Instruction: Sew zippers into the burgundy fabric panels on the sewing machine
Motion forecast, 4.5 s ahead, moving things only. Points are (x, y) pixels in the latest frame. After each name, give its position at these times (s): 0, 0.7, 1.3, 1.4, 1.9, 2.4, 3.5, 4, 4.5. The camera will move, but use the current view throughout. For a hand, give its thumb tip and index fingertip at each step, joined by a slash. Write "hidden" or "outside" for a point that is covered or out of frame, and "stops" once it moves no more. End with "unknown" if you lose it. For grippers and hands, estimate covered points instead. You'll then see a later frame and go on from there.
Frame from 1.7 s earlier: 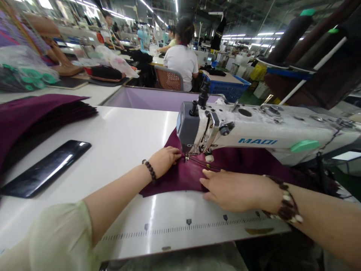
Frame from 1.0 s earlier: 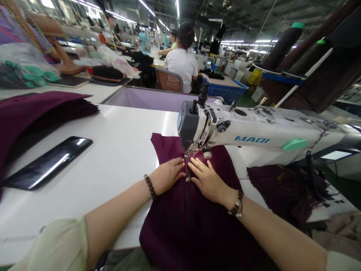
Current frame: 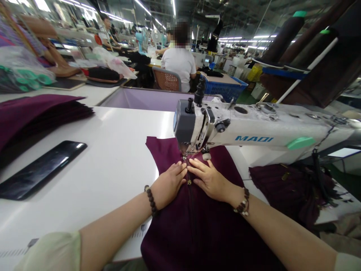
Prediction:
burgundy fabric panel with zipper: (195, 209) (194, 205) (199, 221) (200, 225) (204, 225) (225, 228) (212, 202) (200, 221) (197, 220)
left hand: (184, 179)/(188, 169) (185, 178)/(188, 168) outside/(174, 244) outside/(171, 247) (149, 259)/(177, 251) (211, 270)/(228, 259) (179, 229)/(176, 225) (180, 255)/(192, 206) (193, 237)/(192, 199)
right hand: (196, 179)/(187, 168) (197, 177)/(187, 167) (196, 178)/(188, 186) (199, 181)/(188, 188) outside/(190, 225) (214, 260)/(203, 229) outside/(198, 237) outside/(194, 236) (199, 197)/(191, 181)

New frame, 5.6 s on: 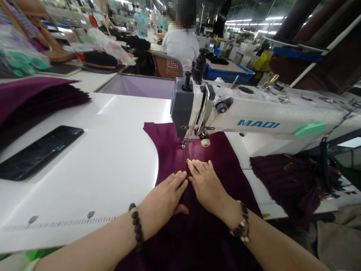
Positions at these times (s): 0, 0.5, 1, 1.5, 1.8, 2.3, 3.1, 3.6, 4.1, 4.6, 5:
burgundy fabric panel with zipper: (193, 199) (190, 196) (188, 191) (187, 187) (189, 186) (189, 183) (189, 169) (188, 168) (188, 165) (187, 160) (186, 155)
left hand: (186, 212)/(187, 181) (185, 200)/(187, 175) (185, 190)/(186, 165) (183, 186)/(185, 162) (181, 204)/(186, 177) (183, 204)/(189, 181) (182, 181)/(187, 166) (183, 186)/(187, 166) (183, 179)/(187, 164) (182, 172)/(187, 159) (182, 165)/(185, 154)
right hand: (192, 176)/(188, 162) (189, 167)/(187, 154) (187, 159)/(186, 147) (191, 165)/(190, 148) (195, 178)/(189, 162) (196, 177)/(188, 163) (193, 162)/(187, 150) (193, 169)/(187, 158) (191, 166)/(188, 157) (191, 160)/(188, 154) (190, 154)/(186, 148)

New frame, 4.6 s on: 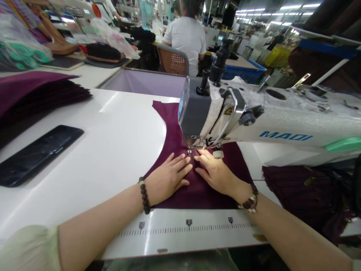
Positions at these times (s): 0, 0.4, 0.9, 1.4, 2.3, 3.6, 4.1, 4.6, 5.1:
burgundy fabric panel with zipper: (193, 167) (193, 162) (193, 159) (193, 159) (205, 173) (199, 184) (197, 184) (198, 182) (198, 180)
left hand: (188, 181)/(193, 167) (188, 173)/(192, 160) (187, 168)/(192, 158) (188, 167)/(193, 158) (192, 185)/(192, 165) (193, 180)/(190, 158) (192, 180)/(189, 158) (192, 178)/(189, 157) (192, 173)/(191, 152)
right hand: (198, 168)/(195, 160) (197, 161)/(193, 153) (195, 158)/(193, 152) (196, 156)/(196, 151) (220, 160)/(220, 146) (198, 168)/(194, 154) (197, 168)/(194, 154) (197, 166)/(194, 153) (196, 162)/(193, 150)

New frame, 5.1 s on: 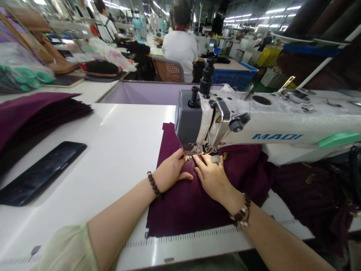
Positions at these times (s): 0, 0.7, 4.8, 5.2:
left hand: (194, 178)/(191, 157) (194, 198)/(188, 163) unknown
right hand: (197, 167)/(193, 155) (204, 169)/(199, 157) unknown

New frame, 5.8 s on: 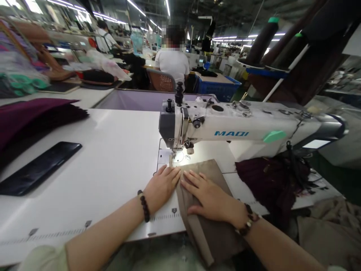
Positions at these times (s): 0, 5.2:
beige fabric piece: (210, 211) (196, 187)
right hand: (188, 213)/(181, 182) (203, 189)/(195, 188)

